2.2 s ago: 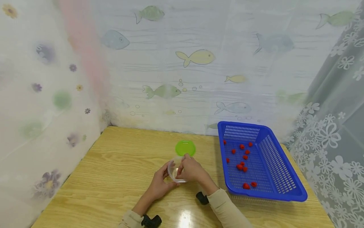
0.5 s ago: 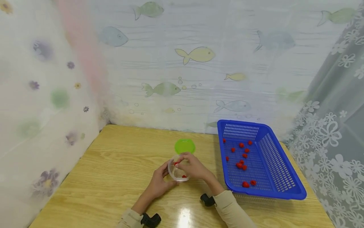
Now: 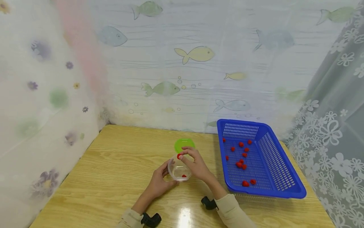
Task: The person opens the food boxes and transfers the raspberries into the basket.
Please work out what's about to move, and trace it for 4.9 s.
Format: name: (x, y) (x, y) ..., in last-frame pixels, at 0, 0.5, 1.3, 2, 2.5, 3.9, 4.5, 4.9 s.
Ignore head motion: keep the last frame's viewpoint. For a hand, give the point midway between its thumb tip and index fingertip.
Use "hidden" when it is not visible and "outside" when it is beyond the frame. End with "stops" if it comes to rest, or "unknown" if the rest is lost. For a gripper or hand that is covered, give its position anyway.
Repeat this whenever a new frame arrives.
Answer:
red raspberry: (179, 156) (180, 155) (191, 148) (211, 139) (230, 134) (252, 128) (253, 128) (256, 129)
right hand: (177, 158) (179, 156) (189, 149) (210, 139) (229, 134) (250, 128) (252, 128) (255, 126)

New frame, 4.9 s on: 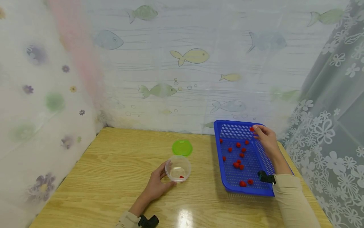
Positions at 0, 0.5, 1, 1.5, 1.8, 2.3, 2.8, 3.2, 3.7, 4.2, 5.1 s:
red raspberry: (252, 129) (226, 165) stops
right hand: (251, 127) (250, 126) (229, 132) (201, 147) (187, 157) (179, 168) (178, 173) (177, 176) (180, 178) (181, 178) (178, 177)

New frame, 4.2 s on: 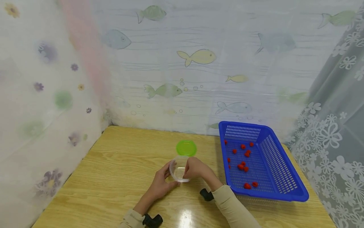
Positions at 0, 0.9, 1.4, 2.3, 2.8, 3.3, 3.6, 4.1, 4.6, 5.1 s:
red raspberry: hidden (182, 175) (181, 172) (183, 164) (185, 161) (188, 158) (189, 157) (202, 147) (233, 134) (243, 135)
right hand: (185, 178) (182, 177) (179, 173) (181, 165) (183, 162) (185, 159) (187, 158) (201, 148) (231, 134) (240, 135)

